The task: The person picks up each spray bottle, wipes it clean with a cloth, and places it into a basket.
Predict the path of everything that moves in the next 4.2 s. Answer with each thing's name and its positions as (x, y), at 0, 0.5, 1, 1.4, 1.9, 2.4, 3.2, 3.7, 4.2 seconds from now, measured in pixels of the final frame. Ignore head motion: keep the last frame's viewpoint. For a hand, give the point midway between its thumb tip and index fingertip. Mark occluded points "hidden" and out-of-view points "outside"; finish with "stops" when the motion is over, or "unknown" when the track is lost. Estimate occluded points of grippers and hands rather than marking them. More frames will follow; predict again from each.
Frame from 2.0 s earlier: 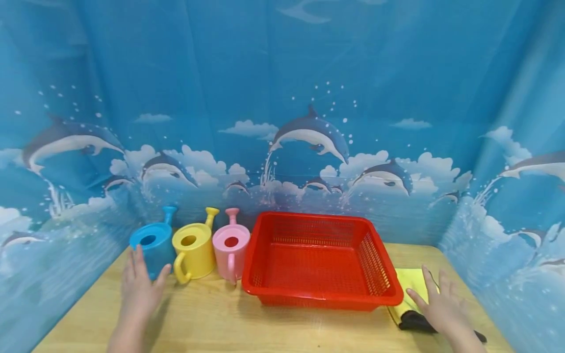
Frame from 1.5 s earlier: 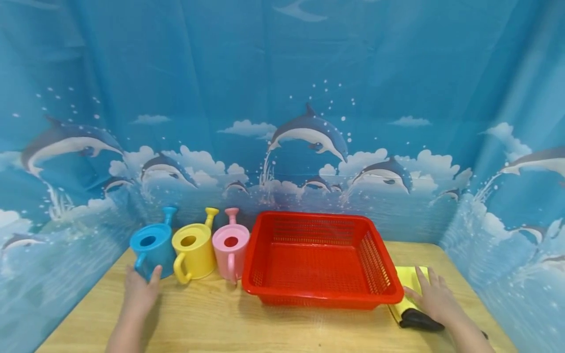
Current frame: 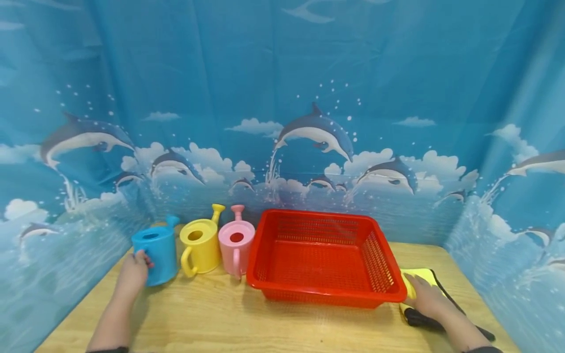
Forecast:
blue watering can: (156, 252) (148, 248) (167, 248) (210, 252) (266, 255) (308, 264) (304, 260) (305, 250) (295, 248)
yellow cloth with black trim: (421, 290) (423, 292) (450, 280) (454, 265) (395, 258) (344, 266) (330, 265) (327, 269) (317, 275)
left hand: (141, 256) (121, 251) (131, 249) (174, 250) (233, 249) (279, 255) (299, 268) (289, 261) (270, 252)
right hand: (400, 288) (414, 291) (449, 273) (457, 249) (400, 246) (346, 257) (317, 267) (313, 284) (302, 298)

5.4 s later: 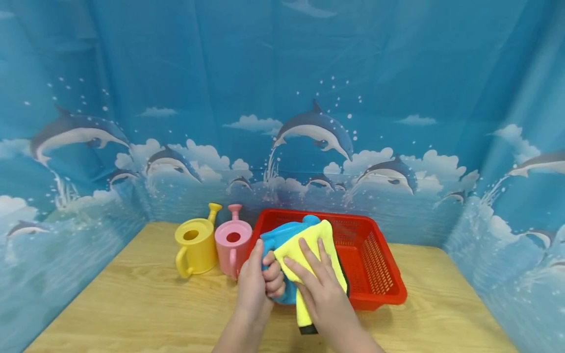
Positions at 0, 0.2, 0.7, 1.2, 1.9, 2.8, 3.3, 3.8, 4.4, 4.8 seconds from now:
blue watering can: (284, 243) (285, 247) (290, 250) (294, 264) (286, 253) (299, 269) (289, 261) (292, 256) (301, 269) (302, 272)
yellow cloth with black trim: (312, 264) (311, 272) (320, 275) (315, 255) (312, 274) (323, 252) (316, 268) (320, 284) (333, 260) (334, 260)
left hand: (264, 251) (258, 250) (267, 254) (274, 259) (258, 254) (267, 261) (259, 255) (251, 253) (263, 261) (261, 263)
right hand: (290, 271) (292, 284) (302, 288) (306, 247) (299, 289) (312, 249) (309, 268) (316, 295) (323, 252) (323, 252)

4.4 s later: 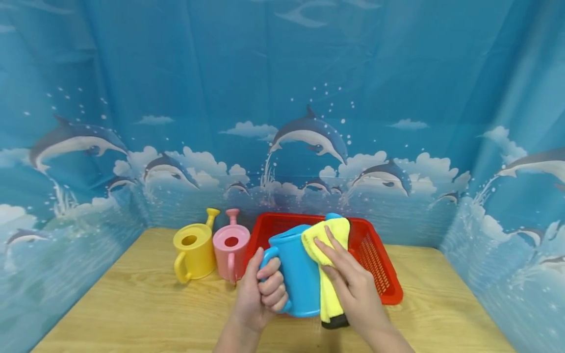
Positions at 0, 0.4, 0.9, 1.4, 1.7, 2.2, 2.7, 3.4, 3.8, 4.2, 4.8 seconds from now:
blue watering can: (298, 271) (298, 273) (285, 258) (293, 267) (301, 275) (287, 265) (281, 260) (292, 266) (284, 259) (283, 261) (297, 271)
yellow cloth with black trim: (328, 261) (329, 261) (319, 288) (332, 291) (336, 265) (325, 275) (322, 299) (333, 249) (326, 271) (326, 305) (335, 259)
left hand: (260, 264) (257, 265) (237, 257) (244, 264) (249, 270) (236, 265) (224, 264) (239, 268) (231, 264) (231, 261) (252, 269)
right hand: (318, 254) (319, 253) (315, 292) (327, 273) (329, 244) (320, 258) (321, 275) (326, 228) (318, 246) (322, 269) (326, 237)

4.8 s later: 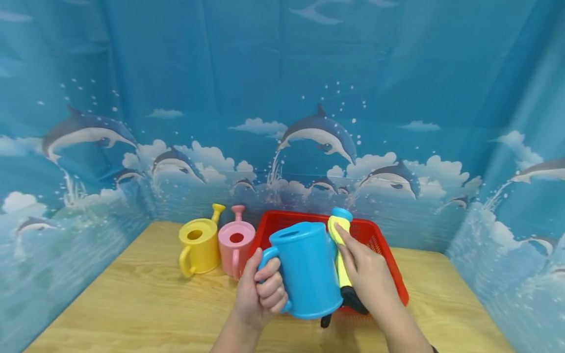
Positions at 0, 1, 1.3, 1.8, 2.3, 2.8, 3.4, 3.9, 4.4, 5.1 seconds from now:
blue watering can: (305, 270) (291, 260) (294, 263) (301, 267) (297, 269) (294, 271) (292, 268) (295, 272) (305, 279) (293, 278)
yellow cloth with black trim: (343, 260) (341, 312) (367, 301) (404, 279) (409, 275) (407, 274) (408, 274) (408, 274) (373, 289) (342, 284)
left hand: (259, 266) (237, 262) (244, 265) (268, 279) unknown
right hand: (334, 237) (346, 281) (382, 268) (436, 251) (445, 251) (444, 250) (444, 250) (443, 250) (393, 278) (324, 321)

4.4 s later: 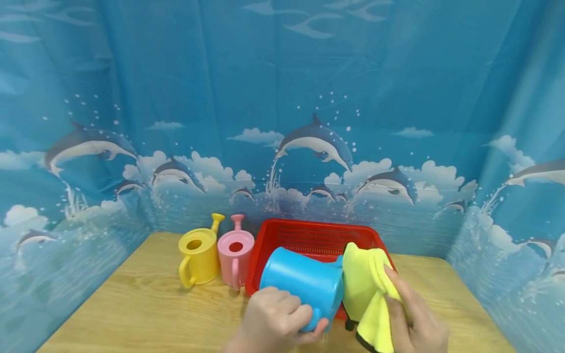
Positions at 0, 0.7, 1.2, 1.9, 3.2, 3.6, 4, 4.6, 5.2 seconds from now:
blue watering can: (303, 284) (290, 282) (274, 282) (309, 333) (280, 308) (309, 329) (296, 319) (277, 308) (284, 311)
yellow cloth with black trim: (370, 292) (339, 288) (317, 276) (279, 270) (267, 284) (272, 284) (292, 288) (292, 288) (273, 279)
left hand: (311, 324) (314, 335) (310, 331) (302, 325) (299, 333) (298, 335) (295, 334) (288, 338) (284, 340)
right hand: (389, 281) (321, 325) (297, 314) (266, 299) (260, 298) (264, 300) (283, 312) (285, 313) (257, 277)

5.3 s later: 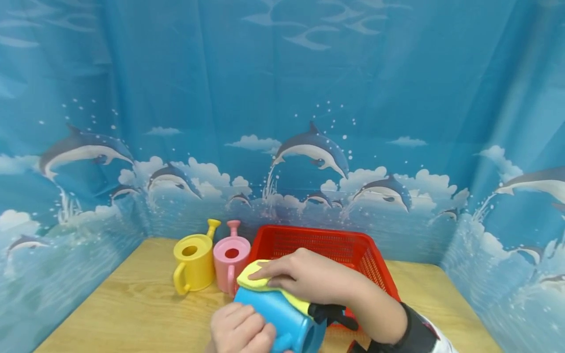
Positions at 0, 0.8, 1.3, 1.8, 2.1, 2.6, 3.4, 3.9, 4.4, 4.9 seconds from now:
yellow cloth with black trim: (272, 284) (326, 309) (305, 291) (290, 287) (301, 289) (335, 310) (305, 286) (310, 291) (336, 327) (348, 332)
left hand: (280, 344) (282, 345) (283, 349) (285, 352) (279, 345) (269, 342) outside (259, 343) unknown
right hand: (257, 284) (310, 306) (279, 283) (262, 275) (276, 280) (311, 295) (275, 272) (283, 279) (301, 311) (312, 315)

